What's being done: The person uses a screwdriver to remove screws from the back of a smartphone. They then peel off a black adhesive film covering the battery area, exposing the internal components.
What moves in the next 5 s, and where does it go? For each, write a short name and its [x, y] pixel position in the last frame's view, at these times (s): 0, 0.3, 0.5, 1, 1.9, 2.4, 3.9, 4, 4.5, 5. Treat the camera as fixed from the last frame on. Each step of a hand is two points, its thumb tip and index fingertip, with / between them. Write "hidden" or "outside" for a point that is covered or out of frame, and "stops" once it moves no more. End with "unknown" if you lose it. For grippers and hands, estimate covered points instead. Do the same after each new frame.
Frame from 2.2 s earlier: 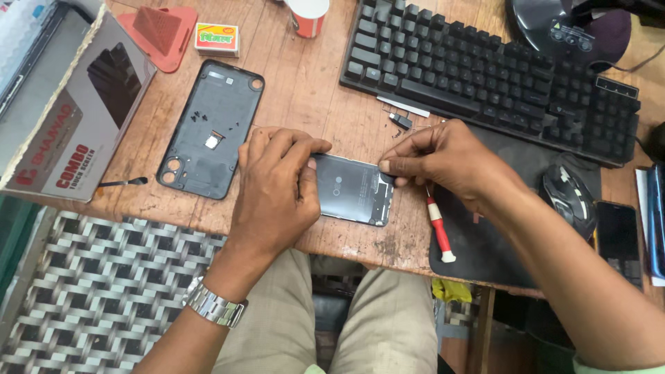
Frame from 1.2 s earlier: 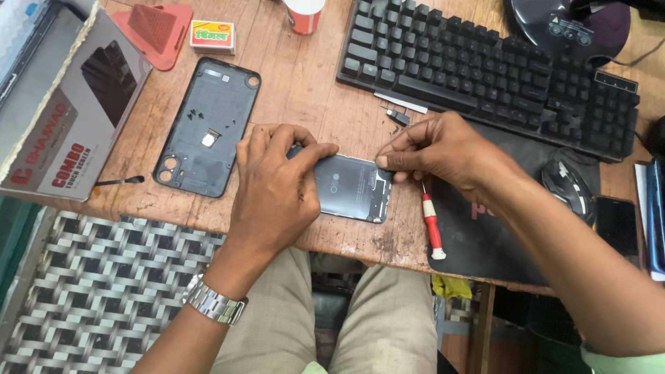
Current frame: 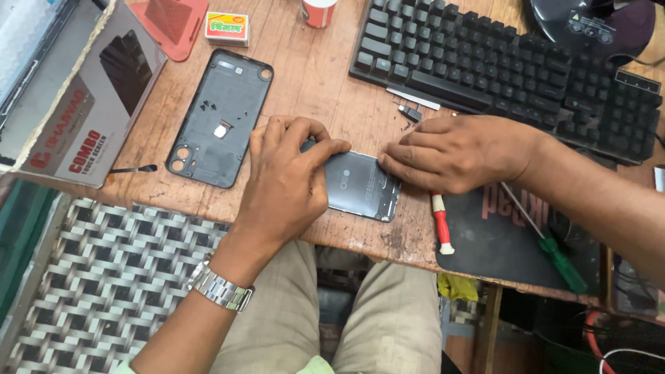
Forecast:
left hand: [320, 167]/[344, 148] [320, 167]/[344, 148] [321, 168]/[345, 148] [321, 174]/[365, 149] [323, 164]/[345, 137] [321, 164]/[345, 137] [323, 161]/[344, 129] [323, 162]/[342, 127] [323, 161]/[341, 126] [318, 168]/[329, 103]
right hand: [414, 169]/[380, 153] [412, 173]/[381, 156] [410, 172]/[381, 157] [407, 169]/[381, 152] [410, 163]/[405, 137] [412, 169]/[402, 155] [393, 186]/[374, 166] [392, 184]/[373, 165] [388, 179]/[377, 165] [383, 181]/[377, 168]

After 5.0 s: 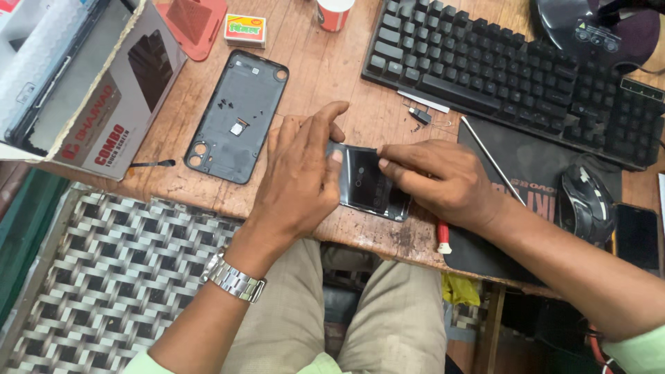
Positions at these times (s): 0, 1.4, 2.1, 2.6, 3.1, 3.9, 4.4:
black adhesive film sheet: [366, 179] [357, 176] [359, 175] [355, 178] [360, 171] [358, 168] [358, 166]
opened smartphone: [353, 181] [339, 178] [342, 177] [340, 178] [339, 177] [339, 180] [342, 182]
left hand: [330, 165]/[343, 102] [342, 214]/[314, 85] [341, 215]/[334, 101] [340, 214]/[335, 102] [339, 213]/[336, 102] [339, 216]/[337, 104] [339, 218]/[338, 107]
right hand: [393, 179]/[388, 166] [364, 164]/[370, 172] [366, 161]/[370, 166] [361, 180]/[366, 178] [363, 194]/[366, 180] [357, 189]/[362, 165] [360, 185]/[362, 163]

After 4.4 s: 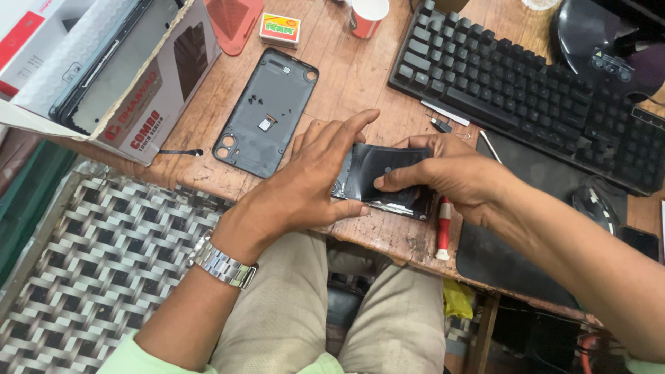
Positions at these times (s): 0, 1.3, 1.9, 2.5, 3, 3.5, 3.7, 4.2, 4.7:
black adhesive film sheet: [382, 169] [369, 168] [373, 164] [333, 146] [332, 144] [329, 142] [331, 137] stops
red and white screwdriver: [444, 225] [444, 225] [444, 225] [444, 225] [444, 225] [443, 215] [439, 232] [415, 131] [376, 139]
left hand: [362, 218]/[374, 110] [359, 214]/[368, 113] [363, 210]/[365, 119] [339, 168]/[332, 152] [332, 162]/[323, 143] [332, 160]/[324, 140] [335, 158]/[325, 139] stops
right hand: [384, 188]/[385, 167] [383, 164]/[381, 147] [378, 170]/[377, 133] [401, 136]/[393, 106] [434, 205]/[433, 186] [453, 245]/[425, 228] [459, 247]/[430, 229] [413, 137]/[435, 88] [381, 149]/[382, 124]

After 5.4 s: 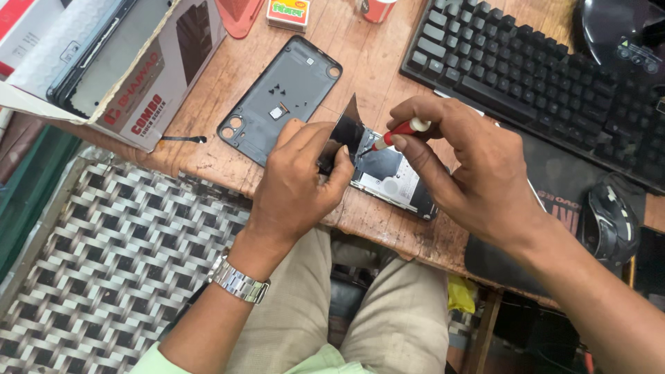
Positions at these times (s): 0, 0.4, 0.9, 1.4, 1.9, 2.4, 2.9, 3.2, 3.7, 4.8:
red and white screwdriver: [397, 133] [394, 133] [389, 147] [374, 148] [368, 151] [366, 153] [410, 133] [402, 139] [394, 136] [364, 146]
left hand: [343, 153]/[341, 131] [343, 152]/[341, 130] [344, 153]/[343, 132] [341, 153]/[338, 132] [343, 153]/[341, 134] [344, 153]/[339, 134] [343, 154]/[337, 137] [342, 153]/[335, 140] [342, 153]/[338, 140] [340, 155]/[331, 147]
right hand: [396, 142]/[400, 112] [392, 143]/[400, 113] [406, 168]/[383, 140] [394, 165]/[387, 139] [393, 160]/[371, 139] [384, 174]/[358, 142] [413, 147]/[405, 129] [403, 153]/[397, 136] [399, 153]/[389, 133] [380, 147]/[366, 138]

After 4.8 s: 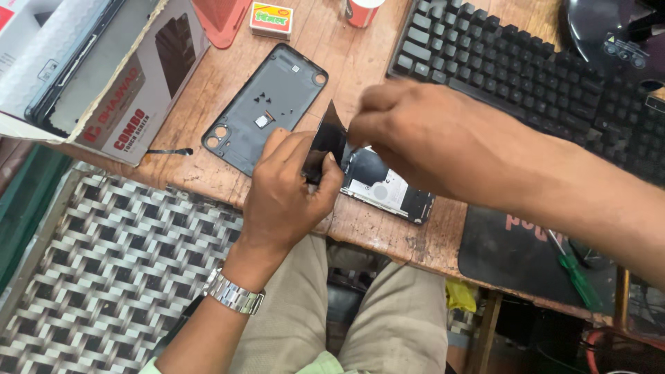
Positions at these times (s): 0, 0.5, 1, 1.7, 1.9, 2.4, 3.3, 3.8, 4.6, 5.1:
black adhesive film sheet: [327, 139] [328, 135] [322, 131] [337, 148] [302, 122] [269, 106] stops
red and white screwdriver: [353, 151] [357, 151] [416, 125] [493, 182] [500, 185] [481, 182] stops
opened smartphone: [371, 177] [372, 175] [374, 173] [400, 191] [400, 191] [400, 191] [397, 186] [405, 188] [410, 205] [416, 188]
left hand: [331, 159]/[322, 151] [332, 157]/[321, 151] [328, 152]/[322, 130] [343, 162]/[361, 133] [274, 132]/[319, 92] [218, 110]/[283, 66] [356, 212]/[380, 129] [375, 216]/[381, 114] [383, 240]/[389, 135] [391, 222]/[386, 109]
right hand: [370, 152]/[355, 143] [382, 150]/[354, 139] [417, 135]/[405, 120] [497, 194]/[507, 184] [505, 191]/[514, 179] [485, 185]/[492, 174] [526, 225]/[543, 210] [530, 240]/[541, 228] [478, 246]/[482, 231] [470, 232]/[474, 213]

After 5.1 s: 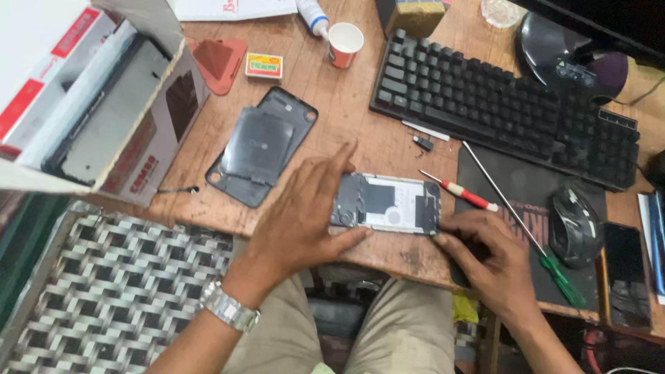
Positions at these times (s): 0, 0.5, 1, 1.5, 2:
opened smartphone: [382, 204] [377, 190] [380, 181] [372, 187] [364, 183]
left hand: [365, 236]/[346, 141] [356, 222]/[343, 129] [357, 211]/[350, 132] [350, 205]/[333, 180] [325, 198]/[316, 151]
right hand: [444, 242]/[445, 224] [435, 229]/[431, 220] [430, 195]/[427, 188] [298, 115]/[297, 109] [387, 143]/[379, 136]

